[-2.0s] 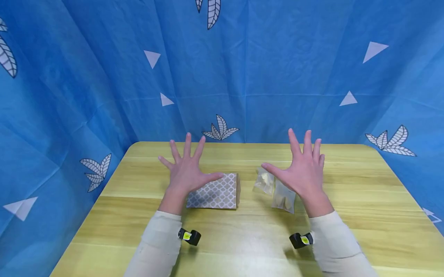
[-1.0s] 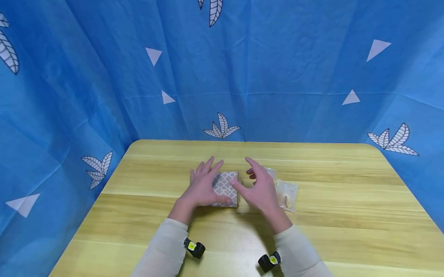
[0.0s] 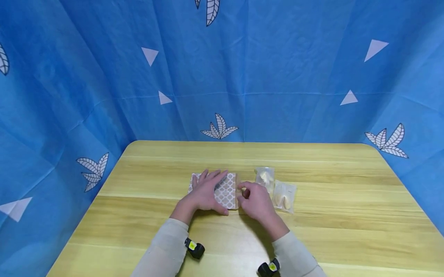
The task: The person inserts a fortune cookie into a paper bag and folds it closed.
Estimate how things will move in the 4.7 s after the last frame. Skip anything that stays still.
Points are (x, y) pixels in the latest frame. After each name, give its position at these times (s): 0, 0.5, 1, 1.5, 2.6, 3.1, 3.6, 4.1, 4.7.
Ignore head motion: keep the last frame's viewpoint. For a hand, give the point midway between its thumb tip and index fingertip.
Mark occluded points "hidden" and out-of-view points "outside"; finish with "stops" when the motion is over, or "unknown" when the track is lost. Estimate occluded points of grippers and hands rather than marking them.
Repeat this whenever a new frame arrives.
patterned paper bag: (217, 191) (217, 190) (216, 191) (217, 191) (218, 189) (218, 183) stops
left hand: (230, 189) (229, 188) (229, 189) (230, 190) (227, 185) (228, 179) stops
right hand: (240, 191) (238, 193) (234, 193) (232, 195) (235, 188) (235, 183) (255, 172) (266, 172) (270, 178)

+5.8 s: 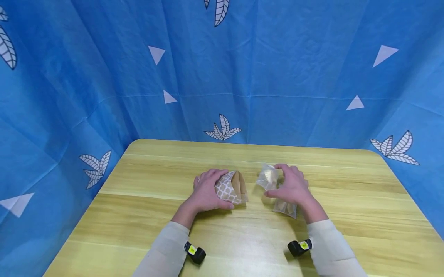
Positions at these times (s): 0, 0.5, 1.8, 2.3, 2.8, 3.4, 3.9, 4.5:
wrapped fortune cookie: (268, 177) (258, 177) (251, 187) (247, 189) (245, 189) (242, 189) (242, 189) (239, 189)
right hand: (270, 179) (262, 179) (257, 188) (252, 189) (248, 191) (253, 188) (251, 189) (247, 190)

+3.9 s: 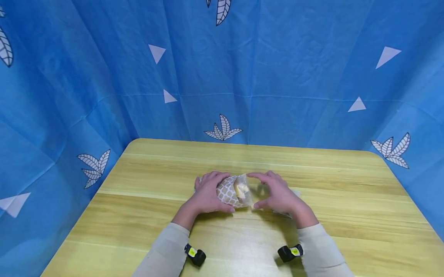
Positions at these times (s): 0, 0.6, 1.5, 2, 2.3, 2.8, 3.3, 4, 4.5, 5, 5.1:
wrapped fortune cookie: (296, 194) (296, 194) (296, 194) (296, 194) (296, 194) (290, 201) (290, 200) (278, 191) (266, 189) (260, 190) (260, 190)
right hand: (252, 190) (247, 191) (267, 186) (288, 194) (292, 199) (291, 202) (291, 200) (278, 192) (265, 190) (260, 191) (261, 191)

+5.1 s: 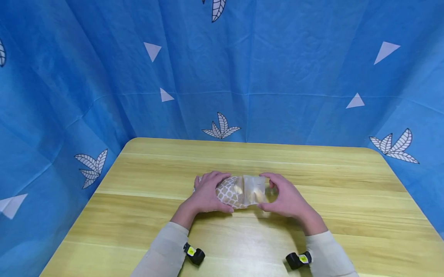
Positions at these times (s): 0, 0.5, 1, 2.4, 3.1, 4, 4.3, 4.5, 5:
wrapped fortune cookie: (255, 190) (256, 191) (251, 193) (248, 194) (247, 194) (245, 194) stops
right hand: (259, 189) (261, 188) (258, 190) (253, 192) (257, 194) (254, 192) (252, 194) stops

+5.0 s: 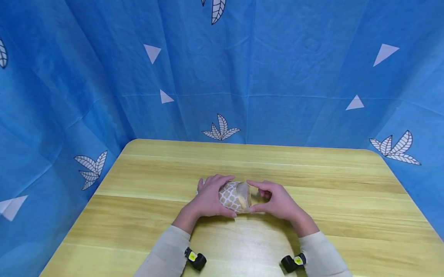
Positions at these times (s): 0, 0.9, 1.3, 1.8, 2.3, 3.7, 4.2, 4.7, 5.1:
patterned paper bag: (225, 196) (226, 197) (225, 195) (225, 196) (226, 196) (230, 214) (238, 202) (246, 196) (247, 196)
wrapped fortune cookie: (242, 197) (241, 196) (240, 195) (240, 195) (240, 195) hidden (246, 175) (250, 182) (251, 185)
right hand: (249, 195) (245, 193) (248, 196) (247, 194) (245, 195) (251, 188) (256, 180) (257, 183) (255, 184)

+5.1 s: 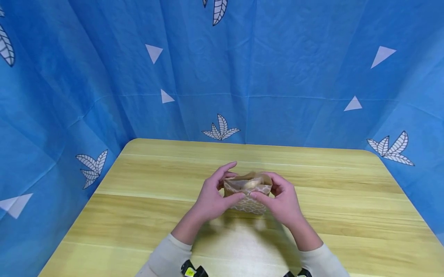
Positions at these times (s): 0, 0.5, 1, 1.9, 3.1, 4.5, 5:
patterned paper bag: (247, 195) (247, 197) (247, 198) (246, 197) (247, 199) (247, 204) (248, 205)

